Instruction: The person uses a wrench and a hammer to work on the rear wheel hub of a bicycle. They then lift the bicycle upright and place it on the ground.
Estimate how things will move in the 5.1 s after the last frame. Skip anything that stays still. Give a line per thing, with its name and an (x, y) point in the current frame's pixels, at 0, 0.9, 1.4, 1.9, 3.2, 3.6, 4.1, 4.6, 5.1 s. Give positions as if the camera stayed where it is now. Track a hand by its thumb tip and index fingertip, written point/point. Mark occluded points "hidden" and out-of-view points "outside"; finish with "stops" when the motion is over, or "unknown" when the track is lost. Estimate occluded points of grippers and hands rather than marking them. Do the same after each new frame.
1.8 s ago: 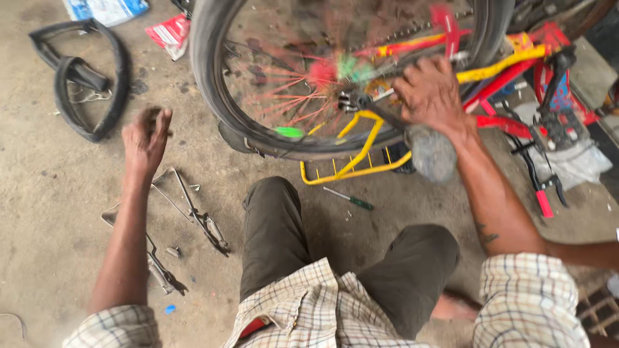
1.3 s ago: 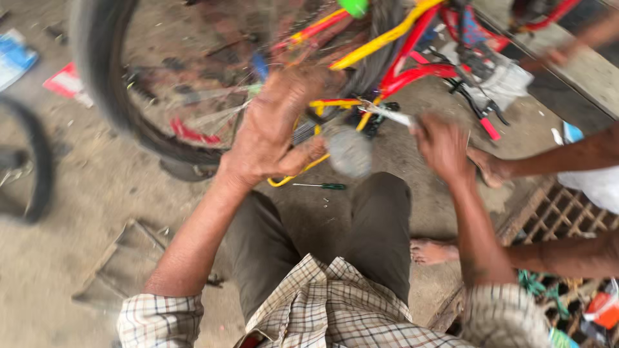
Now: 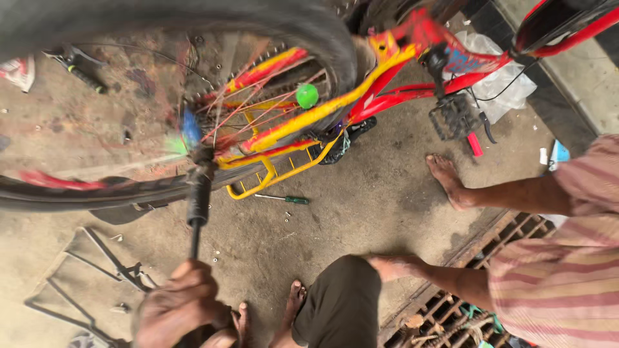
red and yellow bicycle: (387, 68) (382, 76) (382, 76) (382, 76) (382, 76) (382, 76) (355, 83) (360, 79) (351, 89)
silver wrench: hidden (318, 297) (237, 264) (63, 183) stops
left hand: (224, 333)/(219, 323) outside/(153, 329) outside outside outside outside (293, 40)/(358, 20) outside (265, 36)/(295, 38)
right hand: (371, 252)/(369, 245) (292, 333)/(291, 318) outside/(132, 336) (125, 178)/(123, 195) (10, 247)/(37, 271) (137, 226)/(157, 229) (58, 235)/(73, 232) (17, 281)/(46, 300) (79, 144)/(116, 178)

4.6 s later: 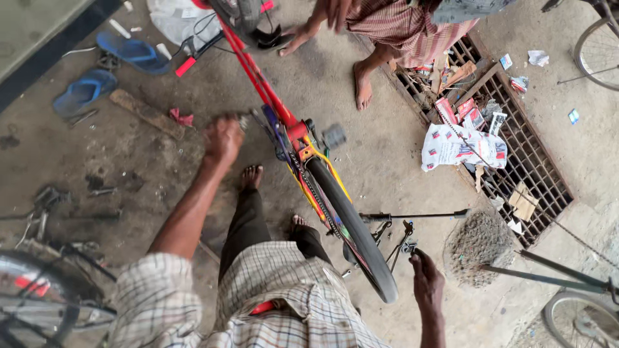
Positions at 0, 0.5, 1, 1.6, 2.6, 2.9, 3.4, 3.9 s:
red and yellow bicycle: (298, 140) (296, 142) (295, 137) (291, 132) (295, 134) (289, 135) (286, 134) (287, 128)
left hand: (245, 126)/(239, 116) (284, 199)/(271, 181) (238, 107)/(236, 83) (298, 195)/(293, 178) (309, 198)/(301, 180) (300, 196)/(293, 180) (292, 196)/(285, 177) (174, 152)/(171, 150)
right hand: (416, 257)/(417, 250) (388, 249)/(387, 239) (355, 252)/(374, 225) (343, 239)/(364, 214) (348, 223)/(357, 213) (334, 223)/(348, 211) (330, 214)/(340, 204) (329, 204)/(338, 195)

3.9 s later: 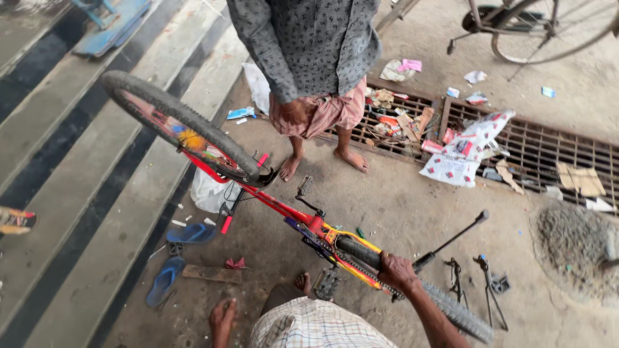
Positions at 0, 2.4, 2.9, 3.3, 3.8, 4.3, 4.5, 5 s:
red and yellow bicycle: (314, 227) (310, 223) (305, 222) (307, 222) (304, 204) (301, 233) (293, 224) (278, 259)
right hand: (382, 272)/(384, 260) (319, 205)/(326, 212) (300, 218)/(315, 224) (304, 219)/(311, 225) (318, 213)/(324, 225) (318, 230)/(324, 245) (318, 237)/(320, 255) (288, 243)/(300, 252)

